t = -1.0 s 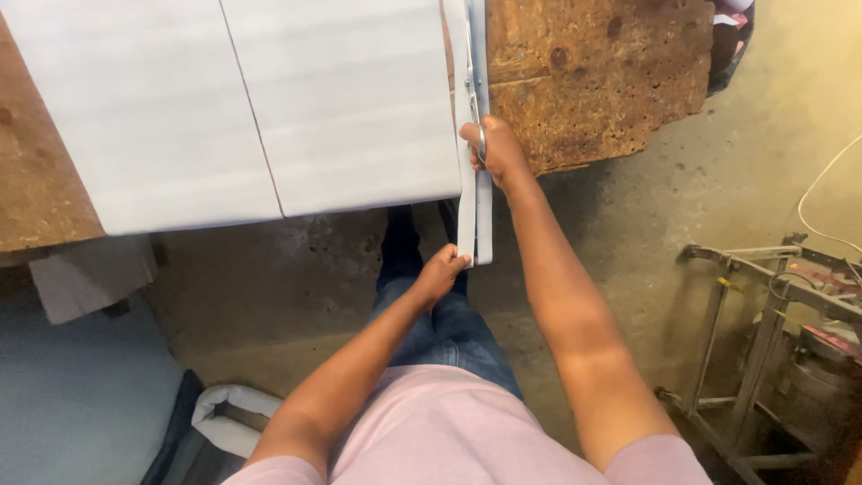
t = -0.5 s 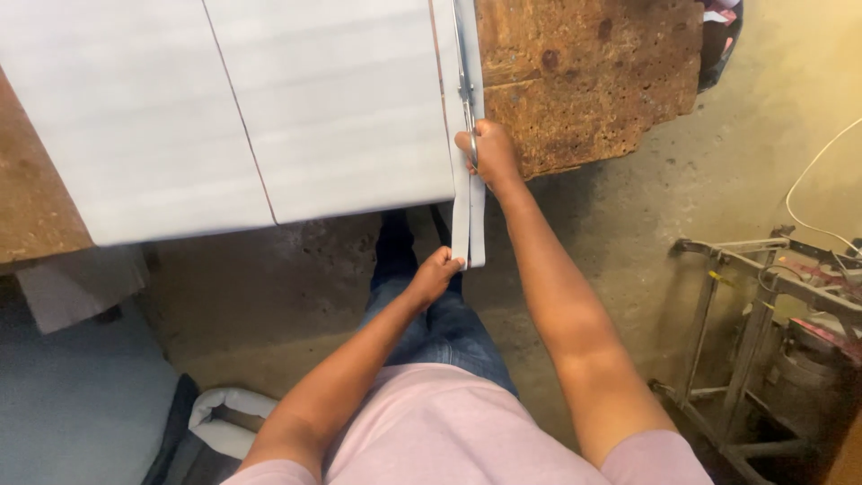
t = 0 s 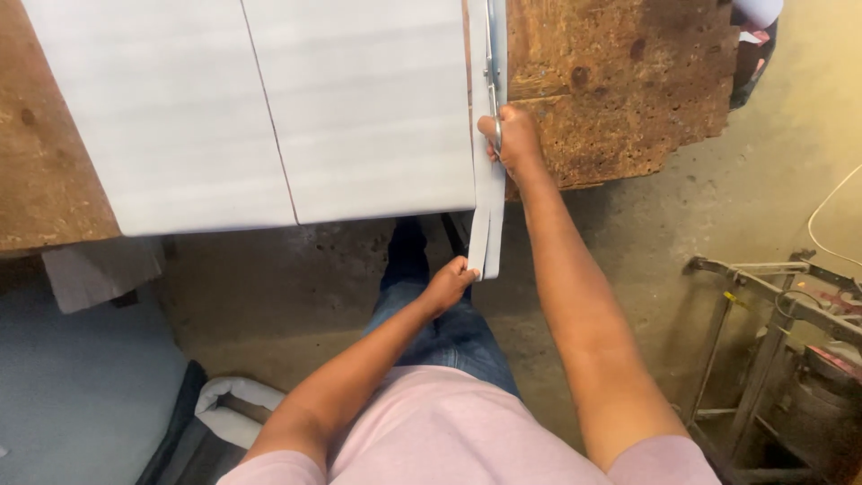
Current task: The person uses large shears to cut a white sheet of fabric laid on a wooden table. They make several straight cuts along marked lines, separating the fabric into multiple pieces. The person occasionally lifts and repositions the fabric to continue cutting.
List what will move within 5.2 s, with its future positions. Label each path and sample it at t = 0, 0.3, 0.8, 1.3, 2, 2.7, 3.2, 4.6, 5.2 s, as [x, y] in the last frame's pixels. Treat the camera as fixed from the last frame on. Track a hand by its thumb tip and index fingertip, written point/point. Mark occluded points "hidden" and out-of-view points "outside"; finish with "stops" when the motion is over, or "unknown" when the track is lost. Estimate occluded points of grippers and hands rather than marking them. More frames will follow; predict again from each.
large metal shears: [490, 78] [488, 82] [492, 72] [488, 35] outside outside outside outside outside
white fabric sheet: [276, 113] [270, 84] stops
left hand: [477, 272]/[473, 272] [468, 197]/[469, 185] [499, 166]/[487, 143] [498, 169]/[502, 135] [499, 166]/[507, 129] [499, 166]/[507, 130] [500, 165]/[507, 130] [498, 160]/[507, 123] [498, 160]/[507, 120]
right hand: [480, 123]/[487, 132] [477, 120]/[486, 129] [478, 116]/[489, 129] [478, 83]/[485, 96] [470, 43]/[478, 56] outside/[474, 12] outside outside outside

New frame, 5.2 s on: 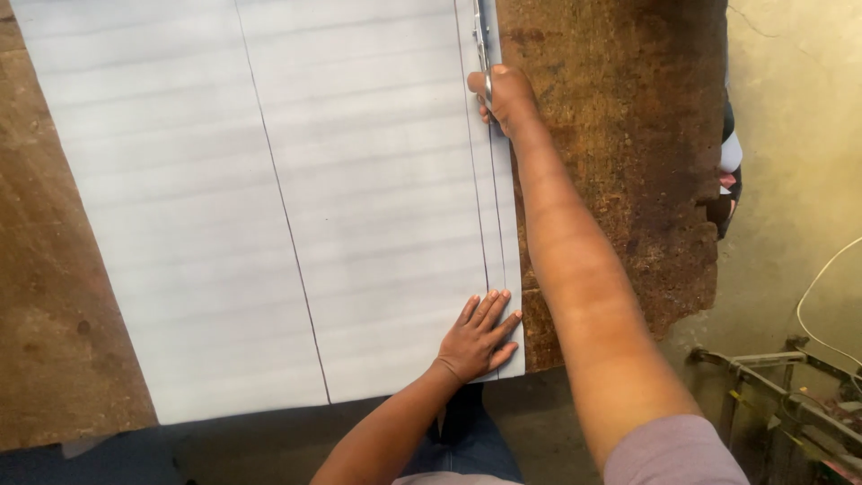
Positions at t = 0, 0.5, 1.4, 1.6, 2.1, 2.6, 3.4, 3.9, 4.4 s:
large metal shears: [480, 34] [477, 31] [566, 254] [607, 284] [610, 290] [615, 291] [509, 287] [431, 212] [433, 218]
white fabric sheet: [288, 199] [288, 199] [330, 252] [328, 234] [334, 254] [346, 250] [341, 295] [334, 278] hidden
left hand: [515, 343]/[521, 311] [516, 342]/[520, 312] [344, 287]/[309, 291] [335, 262]/[309, 273] [374, 378]/[364, 380] [295, 386]/[302, 383] [369, 365]/[336, 352] [300, 293]/[275, 280] unknown
right hand: [476, 88]/[487, 89] [471, 76]/[479, 82] [565, 296]/[583, 295] [589, 313]/[608, 316] [598, 327]/[612, 330] [603, 328]/[616, 329] [503, 331]/[520, 327] [426, 247]/[459, 235] [425, 246]/[460, 235]

